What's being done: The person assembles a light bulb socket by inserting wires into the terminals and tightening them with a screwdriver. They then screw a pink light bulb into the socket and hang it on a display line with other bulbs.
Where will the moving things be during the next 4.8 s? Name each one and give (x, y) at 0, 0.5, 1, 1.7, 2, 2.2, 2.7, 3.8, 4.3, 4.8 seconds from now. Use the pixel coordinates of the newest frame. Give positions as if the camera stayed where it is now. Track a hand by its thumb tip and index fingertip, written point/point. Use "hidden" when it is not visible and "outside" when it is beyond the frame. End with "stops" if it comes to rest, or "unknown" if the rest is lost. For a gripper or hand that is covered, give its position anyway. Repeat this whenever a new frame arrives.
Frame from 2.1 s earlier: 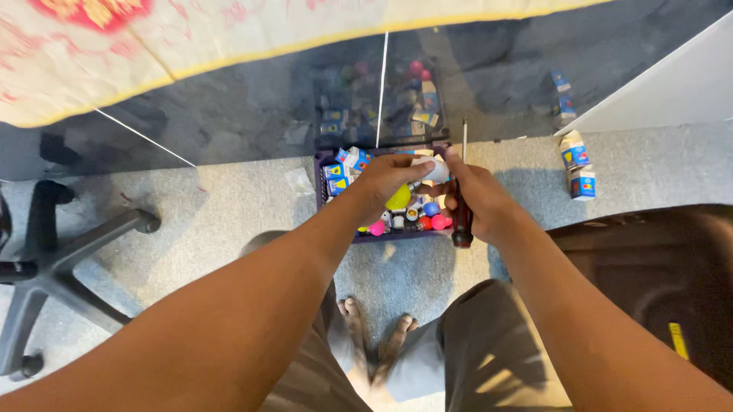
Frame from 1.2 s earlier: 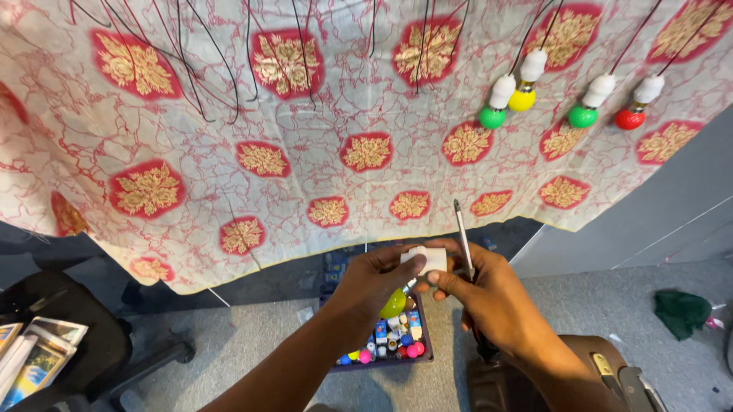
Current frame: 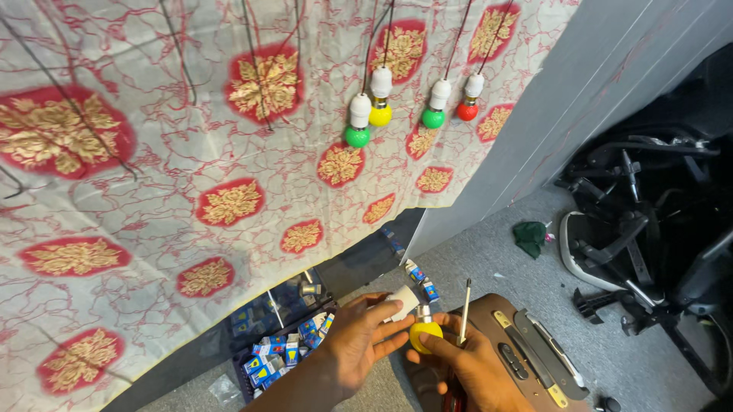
red and black screwdriver: (460, 355) (528, 361) (559, 376) (565, 377) (569, 379) (565, 364) (520, 321) (436, 259) (376, 259) (368, 293)
yellow light bulb: (425, 333) (494, 329) (534, 349) (539, 357) (539, 355) (535, 356) hidden hidden hidden hidden
white socket body: (405, 299) (469, 304) (481, 315) (490, 329) (489, 326) (483, 322) (485, 304) (393, 255) (331, 254) (310, 252)
white socket cap: (393, 308) (458, 313) (473, 321) (481, 335) (480, 332) (474, 328) (471, 306) (357, 262) (288, 251) (247, 245)
left hand: (396, 304)/(396, 299) (464, 307)/(458, 305) (481, 318)/(477, 317) (488, 331)/(482, 330) (487, 330)/(480, 328) (483, 325)/(477, 323) (481, 299)/(482, 300) (357, 250)/(366, 249) (325, 252)/(328, 244) (277, 251)/(290, 239)
right hand: (425, 330)/(431, 324) (494, 336)/(492, 329) (528, 352)/(534, 349) (537, 365)/(545, 353) (541, 360)/(551, 355) (554, 349)/(550, 356) (500, 292)/(480, 303) (391, 255)/(385, 246) (348, 231)/(338, 247) (342, 269)/(332, 258)

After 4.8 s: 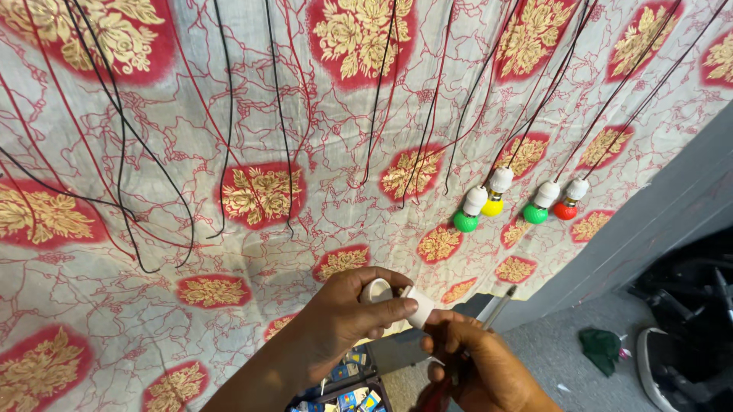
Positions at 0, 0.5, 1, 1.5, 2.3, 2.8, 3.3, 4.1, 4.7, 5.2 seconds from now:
red and black screwdriver: (464, 357) (473, 341) (510, 313) (519, 295) (550, 286) (549, 273) (537, 263) (524, 251) (534, 249) (533, 251)
white socket body: (419, 308) (439, 330) (489, 310) (497, 294) (532, 275) (533, 258) (518, 251) (508, 238) (531, 222) (515, 242)
white socket cap: (377, 294) (398, 301) (458, 270) (478, 258) (506, 239) (514, 219) (500, 212) (486, 203) (494, 196) (496, 203)
red and black wire pair: (471, 97) (471, 97) (471, 97) (471, 97) (502, 87) (484, 73) (483, 64) (471, 72) stops
left hand: (409, 306)/(410, 294) (428, 319)/(432, 305) (483, 286)/(468, 258) (512, 275)/(497, 248) (485, 184)/(479, 189) (497, 184)/(493, 186) (491, 188)/(486, 186) (479, 187)/(478, 186) (479, 193)/(476, 193) (479, 181)/(480, 185)
right hand: (440, 328)/(428, 315) (440, 294)/(425, 306) (485, 269)/(471, 279) (484, 254)/(477, 268) (521, 230)/(505, 241) (533, 210)/(511, 218) (520, 206)/(499, 213) (496, 199)/(488, 207) (500, 206)/(504, 196) (506, 208)/(497, 226)

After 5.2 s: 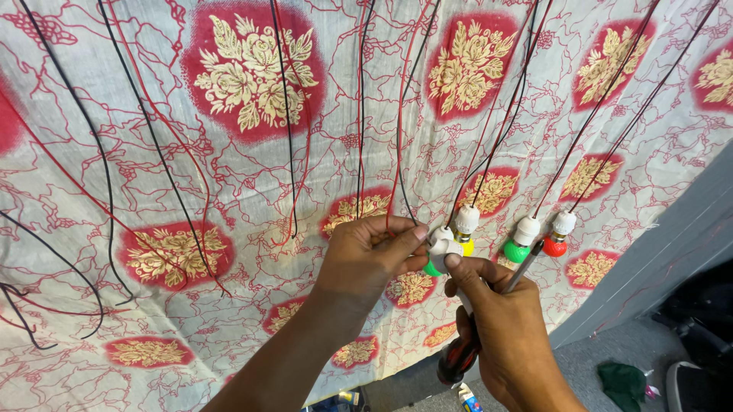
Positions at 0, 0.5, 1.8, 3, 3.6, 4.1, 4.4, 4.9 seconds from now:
red and black screwdriver: (484, 311) (491, 321) (493, 321) (488, 324) (484, 316) (464, 316) (451, 316) (440, 341)
white socket body: (465, 300) (478, 300) (479, 303) (471, 311) (471, 290) (447, 288) (431, 306) (433, 308)
white socket cap: (444, 254) (457, 254) (457, 255) (444, 267) (430, 264) (408, 263) (403, 258) (382, 252)
red and black wire pair: (401, 117) (398, 115) (405, 117) (401, 124) (404, 130) (375, 128) (382, 125) (378, 144)
left hand: (418, 232)/(424, 235) (405, 228)/(409, 224) (410, 229)/(412, 232) (421, 245)/(419, 232) (409, 250)/(412, 250) (390, 243)/(394, 251) (393, 256)/(406, 248) (384, 263)/(388, 250)
right hand: (453, 261)/(447, 280) (470, 256)/(461, 269) (472, 257)/(467, 271) (455, 270)/(458, 279) (431, 276)/(440, 273) (410, 276)/(420, 270) (424, 259)/(420, 293) (402, 290)/(400, 289)

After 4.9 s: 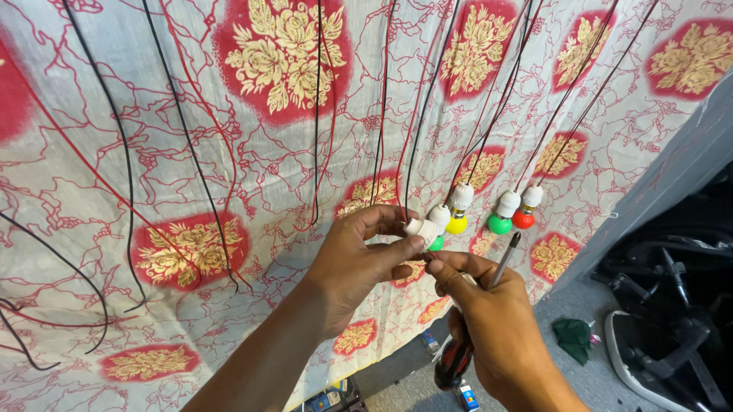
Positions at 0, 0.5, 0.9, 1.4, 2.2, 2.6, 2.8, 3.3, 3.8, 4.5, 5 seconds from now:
red and black screwdriver: (479, 311) (491, 312) (520, 297) (542, 282) (555, 282) (562, 282) (555, 278) (550, 283) (549, 282) (525, 287) (511, 298)
white socket body: (467, 282) (469, 302) (499, 289) (507, 257) (507, 252) (506, 251) (508, 250) (500, 253) (495, 253) (469, 256) (455, 267)
white socket cap: (421, 232) (441, 225) (473, 192) stops
red and black wire pair: (416, 124) (438, 129) (446, 114) (432, 104) (437, 122) (442, 128) (447, 125) (430, 131) (417, 128) (392, 122) (384, 130)
left hand: (418, 244)/(415, 231) (433, 240)/(433, 266) (478, 242)/(479, 255) (489, 218)/(489, 227) (498, 221)/(495, 218) (509, 226)/(500, 223) (512, 231)/(505, 224) (498, 232)/(490, 226) (478, 234)/(475, 228) (453, 233)/(451, 226) (444, 242)/(446, 230)
right hand: (436, 268)/(430, 268) (450, 262)/(439, 274) (478, 250)/(471, 267) (523, 254)/(501, 240) (517, 245)/(495, 231) (526, 247)/(501, 236) (517, 264)/(494, 238) (518, 250)/(488, 244) (507, 250)/(485, 236) (482, 257)/(472, 238) (470, 269)/(451, 247)

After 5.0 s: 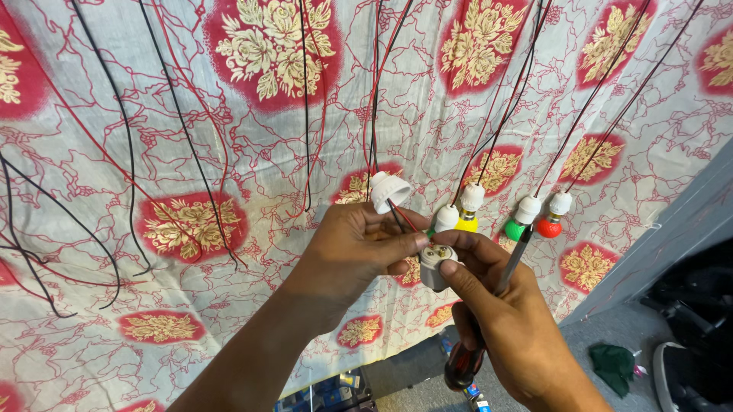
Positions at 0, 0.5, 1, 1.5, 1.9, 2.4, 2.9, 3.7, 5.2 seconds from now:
red and black screwdriver: (491, 306) (480, 309) (478, 306) (471, 309) (466, 314) (474, 310) (474, 315) (476, 317) (517, 305)
white socket body: (436, 267) (429, 268) (426, 267) (425, 269) (417, 273) (423, 271) (423, 275) (424, 276) (464, 262)
red and black wire pair: (369, 119) (369, 125) (368, 123) (383, 125) (401, 128) (410, 127) (409, 129) (431, 129) (400, 127)
left hand: (422, 238)/(429, 227) (418, 243)/(418, 237) (413, 241)/(412, 236) (416, 245)/(415, 246) (409, 245)/(404, 254) (407, 256)/(413, 254) (411, 259)/(413, 257) (414, 255)/(407, 257) (433, 238)/(437, 238)
right hand: (449, 269)/(437, 247) (438, 265)/(433, 243) (432, 267)/(423, 243) (434, 270)/(424, 249) (417, 275)/(414, 250) (426, 267)/(419, 249) (428, 274)/(423, 256) (421, 283)/(422, 262) (471, 259)/(468, 242)

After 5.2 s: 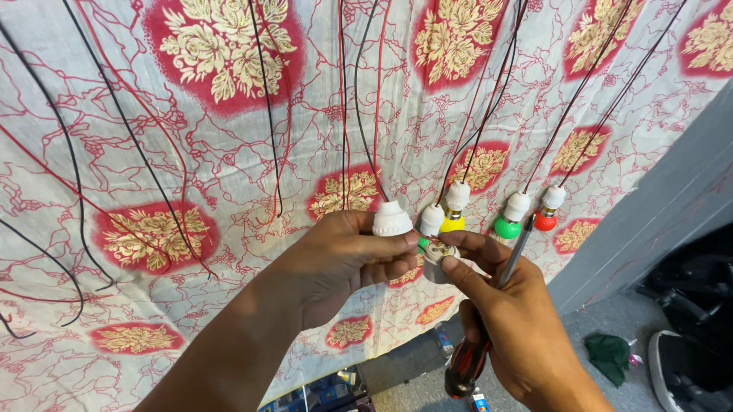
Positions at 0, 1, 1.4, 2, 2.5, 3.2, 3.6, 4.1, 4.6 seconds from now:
red and black screwdriver: (493, 306) (514, 286) (515, 290) stops
white socket body: (440, 262) (466, 246) (466, 250) stops
red and black wire pair: (369, 124) (378, 114) (388, 114) (397, 122) (405, 119) (398, 119) (393, 120) (409, 119) (410, 118)
left hand: (406, 239)/(412, 239) (449, 231)/(446, 227) (456, 239)/(448, 237) (460, 244)/(451, 237) (459, 247)/(458, 246) (463, 246)/(457, 245) (465, 247)/(459, 243) (461, 249)/(462, 247) (460, 251)/(460, 249)
right hand: (446, 260)/(445, 241) (465, 238)/(460, 223) (471, 250)/(462, 231) (474, 249)/(463, 237) (476, 249)/(467, 240) (465, 253)/(464, 247) (470, 255)/(466, 252) (466, 253)/(467, 259) (466, 258)/(469, 259)

